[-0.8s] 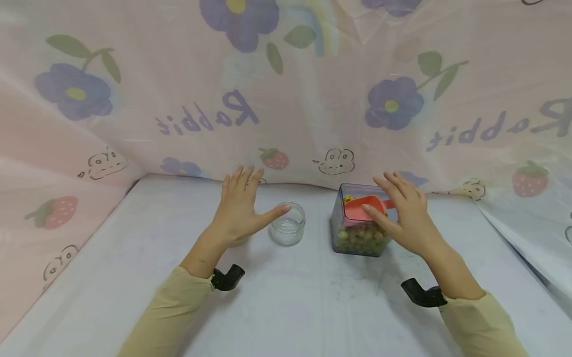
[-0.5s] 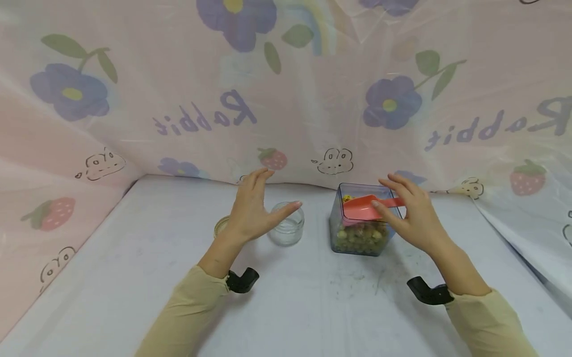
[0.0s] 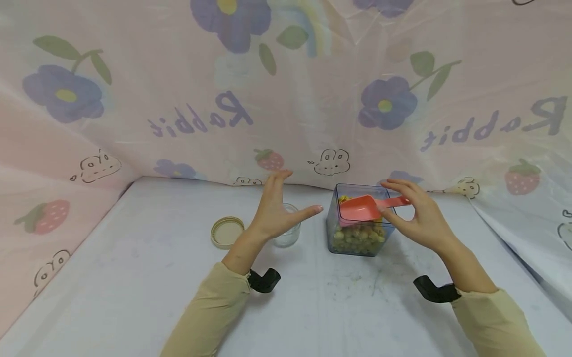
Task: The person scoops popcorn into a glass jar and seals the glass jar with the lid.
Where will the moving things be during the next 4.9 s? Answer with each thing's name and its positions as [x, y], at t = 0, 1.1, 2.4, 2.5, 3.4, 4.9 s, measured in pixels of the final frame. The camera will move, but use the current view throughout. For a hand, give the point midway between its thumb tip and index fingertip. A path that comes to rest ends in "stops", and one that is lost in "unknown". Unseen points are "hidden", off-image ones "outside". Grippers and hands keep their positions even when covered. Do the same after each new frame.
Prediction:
pink plastic scoop: [368, 207] [368, 207] [371, 205] [373, 201] [391, 193] [375, 202]
left hand: [307, 189] [343, 198] [352, 201] stops
right hand: [385, 199] [394, 201] [399, 203] [403, 199] [419, 188] [393, 198]

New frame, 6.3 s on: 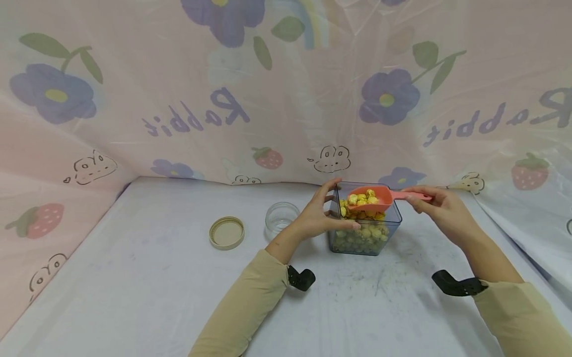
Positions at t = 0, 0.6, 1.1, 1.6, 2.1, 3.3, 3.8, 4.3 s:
pink plastic scoop: [381, 197] [385, 195] [385, 194] [381, 195] [373, 196] [343, 205] [331, 209] [324, 218]
left hand: [353, 200] [353, 200] [352, 201] [352, 201] [344, 202] [301, 211] [289, 216] [284, 219]
right hand: [409, 198] [415, 196] [413, 196] [409, 198] [404, 199] [376, 210] [362, 218] [352, 229]

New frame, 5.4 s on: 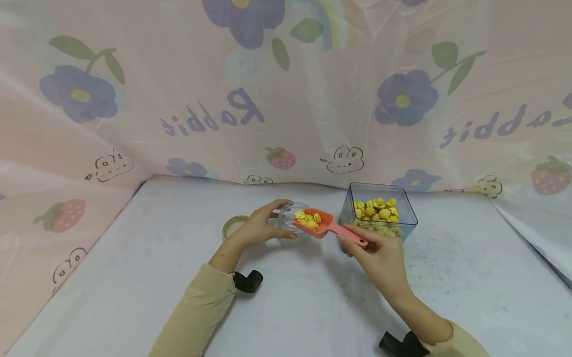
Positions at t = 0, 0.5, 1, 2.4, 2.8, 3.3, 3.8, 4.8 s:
pink plastic scoop: [324, 224] [323, 221] [322, 219] [327, 225] [330, 217] [342, 210] [362, 203] [395, 195]
left hand: [297, 219] [297, 219] [297, 220] [297, 219] [297, 219] [296, 218] [304, 210] [334, 200]
right hand: [345, 234] [342, 228] [340, 224] [347, 239] [354, 232] [371, 225] [395, 218] [427, 207]

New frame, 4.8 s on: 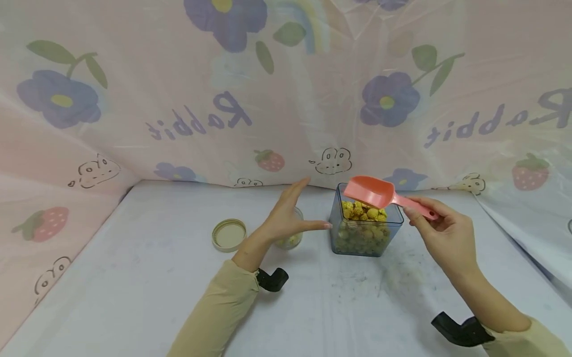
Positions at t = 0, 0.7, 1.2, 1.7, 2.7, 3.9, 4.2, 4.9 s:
pink plastic scoop: [381, 194] [392, 199] [393, 200] [393, 200] [387, 204] [372, 206] [373, 206] [377, 201]
left hand: [322, 201] [338, 198] [347, 201] stops
right hand: [412, 206] [422, 205] [423, 204] [419, 203] [410, 204] [390, 206] [393, 205] [403, 203]

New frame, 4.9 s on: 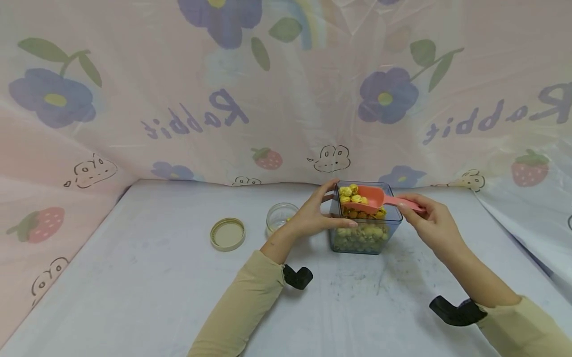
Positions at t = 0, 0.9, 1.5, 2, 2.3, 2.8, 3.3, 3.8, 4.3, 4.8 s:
pink plastic scoop: [375, 199] [380, 197] [381, 197] [376, 197] [370, 197] [362, 199] [350, 202] [338, 209] [328, 216] [322, 221]
left hand: [349, 199] [350, 199] [349, 200] [339, 199] [334, 201] [319, 205] [306, 208] [293, 212] [285, 217] [282, 219]
right hand: [401, 201] [408, 203] [409, 202] [403, 202] [398, 204] [390, 206] [378, 211] [367, 219] [356, 227] [347, 233]

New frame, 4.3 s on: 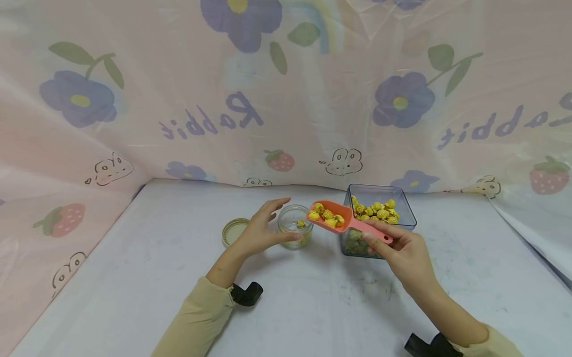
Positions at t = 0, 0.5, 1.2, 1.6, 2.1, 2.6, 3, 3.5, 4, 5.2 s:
pink plastic scoop: [341, 218] [335, 223] [331, 227] [330, 226] [329, 224] [332, 220] [333, 221] [333, 226] [330, 228] [337, 221]
right hand: [369, 230] [360, 236] [356, 239] [353, 236] [350, 232] [352, 224] [354, 225] [355, 234] [354, 241] [363, 237]

